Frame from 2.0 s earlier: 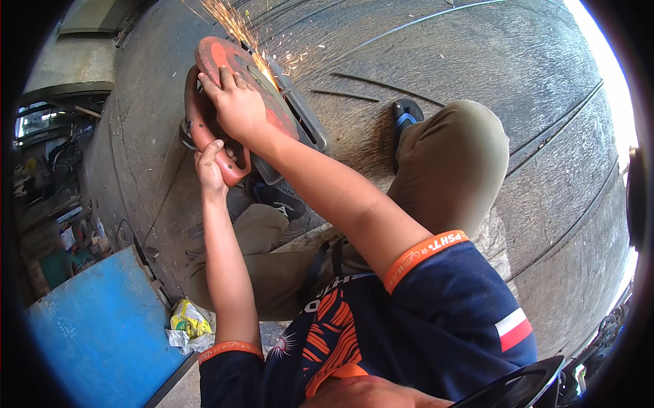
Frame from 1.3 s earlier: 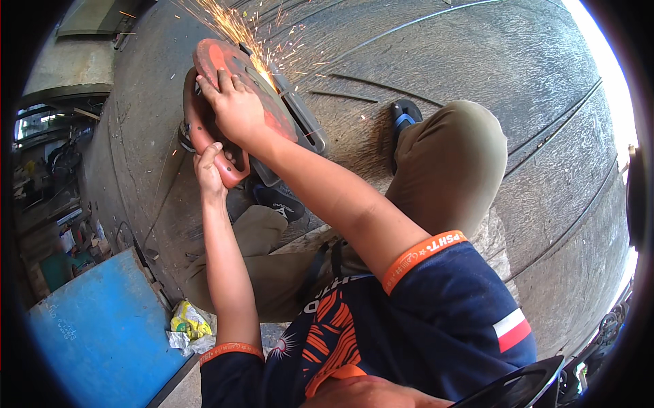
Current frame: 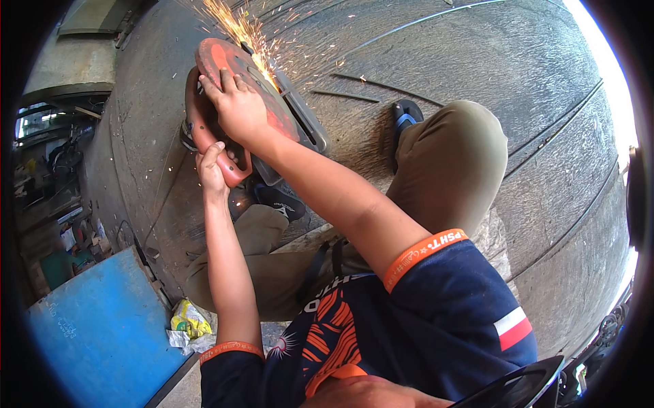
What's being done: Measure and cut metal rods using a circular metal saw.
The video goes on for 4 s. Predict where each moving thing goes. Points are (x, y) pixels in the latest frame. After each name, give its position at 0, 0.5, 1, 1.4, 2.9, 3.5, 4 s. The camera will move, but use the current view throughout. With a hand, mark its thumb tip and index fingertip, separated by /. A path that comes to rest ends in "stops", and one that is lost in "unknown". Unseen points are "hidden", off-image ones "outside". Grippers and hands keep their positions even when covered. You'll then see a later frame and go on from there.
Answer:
red circular metal chop saw: (245, 93) (246, 93) (246, 94) (247, 94) (232, 89) (205, 100) (203, 112)
left hand: (221, 144)/(222, 137) (222, 144)/(222, 138) (222, 145)/(223, 140) (222, 145)/(226, 139) (193, 124)/(196, 119) (169, 93)/(175, 90) (171, 88)/(177, 91)
right hand: (223, 102)/(206, 76) (221, 102)/(207, 78) (223, 104)/(208, 78) (222, 104)/(208, 79) (230, 153)/(216, 131) (316, 178)/(310, 184) (314, 175)/(316, 170)

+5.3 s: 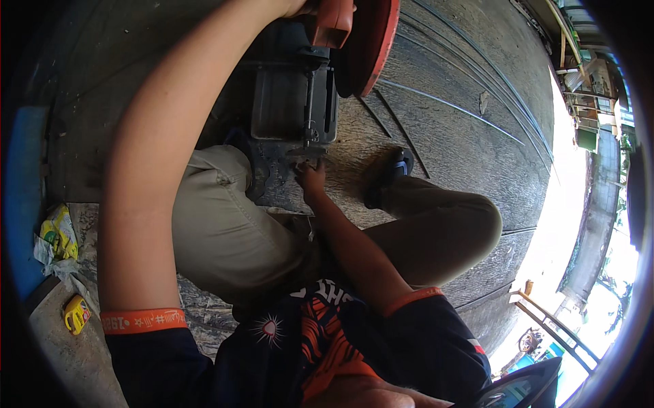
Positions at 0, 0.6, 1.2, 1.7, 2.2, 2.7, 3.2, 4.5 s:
red circular metal chop saw: (345, 43) (346, 33) (355, 34) (344, 37) (335, 36) (338, 35) (347, 36) (332, 38)
left hand: outside outside outside (366, 7)/outside (372, 11)/outside (366, 7)/outside (379, 11)/outside (371, 15)/outside
right hand: (301, 163)/(301, 159) (308, 156)/(309, 153) (292, 165)/(294, 158) (298, 160)/(299, 150) (293, 168)/(304, 149) (283, 188)/(285, 182) (303, 162)/(302, 160) (274, 204)/(270, 182)

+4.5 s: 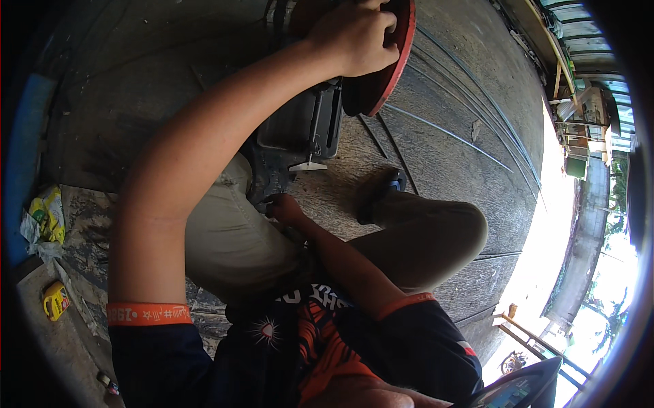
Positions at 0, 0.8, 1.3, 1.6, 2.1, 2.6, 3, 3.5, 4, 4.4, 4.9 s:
red circular metal chop saw: (360, 60) (360, 68) (365, 71) (361, 71) (375, 75) (365, 74) stops
right hand: (272, 211)/(270, 190) (270, 199)/(278, 180) (277, 200)/(279, 182) (293, 178)/(313, 167) (277, 205)/(287, 182) (274, 203)/(277, 181) (291, 183)/(312, 167) (294, 181)/(321, 171) (313, 169)/(307, 169) (308, 169)/(314, 167) (283, 190)/(282, 193)

